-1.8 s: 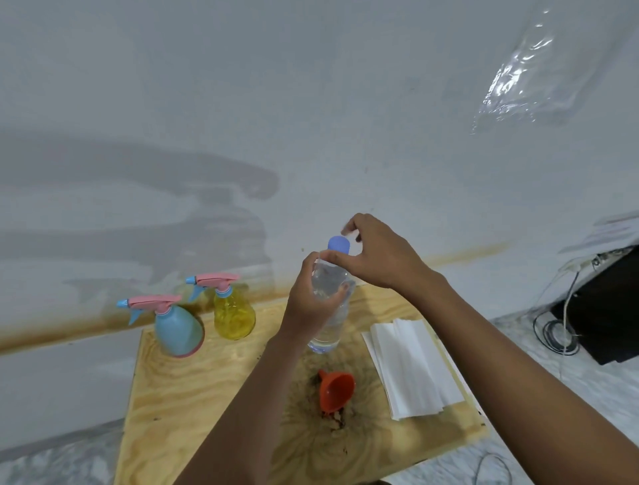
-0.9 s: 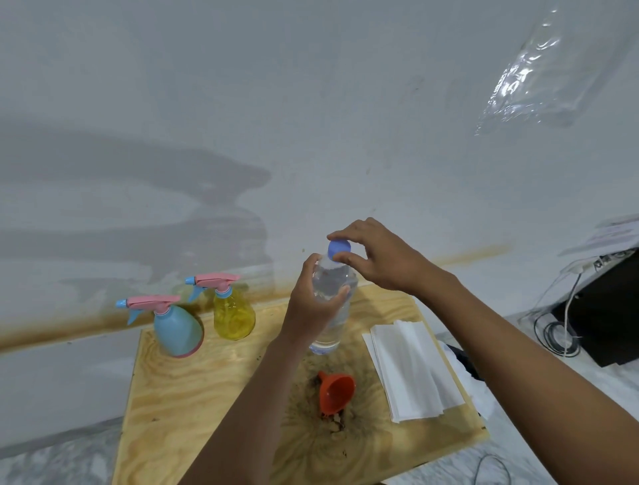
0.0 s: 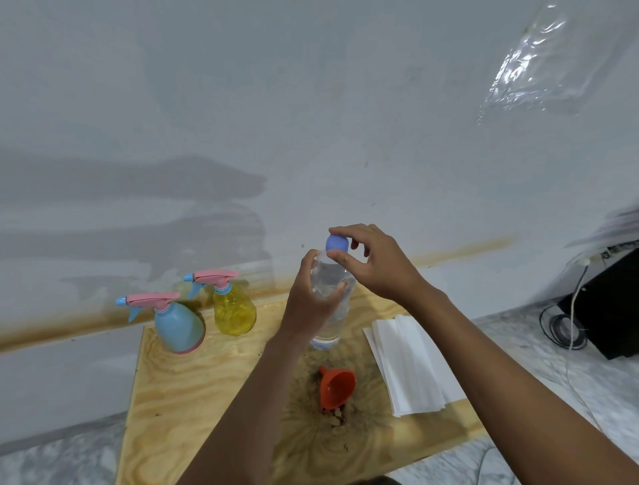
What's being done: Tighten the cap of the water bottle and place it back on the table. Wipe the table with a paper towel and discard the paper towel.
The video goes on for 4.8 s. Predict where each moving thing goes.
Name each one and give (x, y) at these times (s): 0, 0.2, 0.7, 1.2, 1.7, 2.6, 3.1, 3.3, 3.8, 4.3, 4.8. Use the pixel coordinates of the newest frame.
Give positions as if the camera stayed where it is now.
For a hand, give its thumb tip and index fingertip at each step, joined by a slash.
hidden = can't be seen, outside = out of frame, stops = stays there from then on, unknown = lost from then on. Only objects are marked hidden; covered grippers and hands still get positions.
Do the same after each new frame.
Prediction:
clear plastic water bottle: (330, 295) (331, 295) (329, 297) (330, 302) (335, 295) (330, 291) (333, 279) (327, 259) (319, 256) stops
blue bottle cap: (336, 244) (338, 244) (338, 246) (338, 249) (341, 246) (332, 245) (341, 225) (333, 207) (321, 210) stops
red plastic funnel: (336, 386) (336, 386) (336, 386) (336, 386) (336, 386) (326, 384) (297, 341) (286, 315) (281, 310) stops
left hand: (347, 284)/(322, 253) (350, 284)/(322, 252) (351, 288)/(320, 252) (342, 297)/(323, 269) (333, 361)/(330, 394) (330, 358)/(321, 376) (291, 331)/(285, 339) (282, 308)/(277, 309) (278, 304)/(274, 304) (299, 318)/(277, 306) (379, 379)/(358, 355)
right hand: (330, 250)/(328, 230) (329, 250)/(328, 232) (328, 247)/(330, 229) (328, 261)/(340, 229) (334, 302)/(341, 258) (319, 312)/(326, 276) (321, 290)/(333, 262) (314, 271)/(330, 245) (306, 269)/(325, 243) (340, 285)/(353, 256) (426, 360)/(429, 358)

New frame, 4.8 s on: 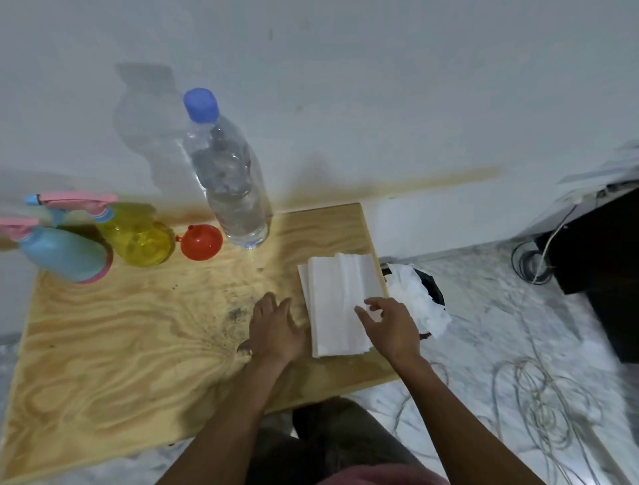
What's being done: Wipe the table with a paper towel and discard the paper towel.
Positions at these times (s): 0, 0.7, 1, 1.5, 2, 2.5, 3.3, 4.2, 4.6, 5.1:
white paper towel sheet: (345, 303) (346, 303) (346, 303) (352, 299) (364, 293) (279, 306) (118, 334) (99, 318) (59, 339) (121, 337)
left hand: (304, 321)/(288, 294) (308, 325)/(287, 296) (327, 314)/(313, 287) (341, 333)/(331, 303) (332, 326)/(324, 298) (249, 299)/(255, 293) (84, 367)/(71, 354) (86, 400)/(35, 362) stops
right hand: (357, 306)/(364, 302) (358, 305)/(355, 302) (367, 300)/(368, 292) (375, 295)/(375, 297) (378, 273)/(379, 271) (266, 278)/(263, 276) (111, 318)/(112, 301) (113, 341)/(103, 328) (76, 364)/(77, 356) (133, 368)/(117, 350)

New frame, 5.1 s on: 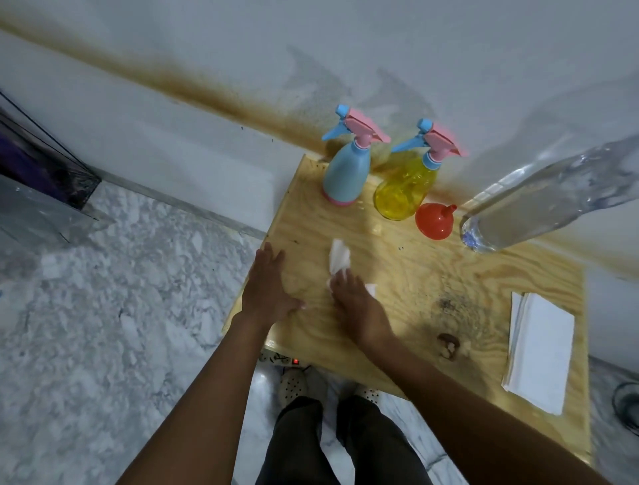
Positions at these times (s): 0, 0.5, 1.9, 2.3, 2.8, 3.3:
white paper towel sheet: (342, 265) (329, 245) outside outside (627, 399) (599, 400)
left hand: (310, 302)/(277, 246) (308, 302)/(278, 247) (606, 391)/(592, 351) (613, 396)/(594, 361) (590, 390)/(576, 345) (597, 390)/(583, 346)
right hand: (341, 298)/(334, 274) (334, 276)/(328, 265) outside outside (635, 403)/outside (605, 403)/(600, 395)

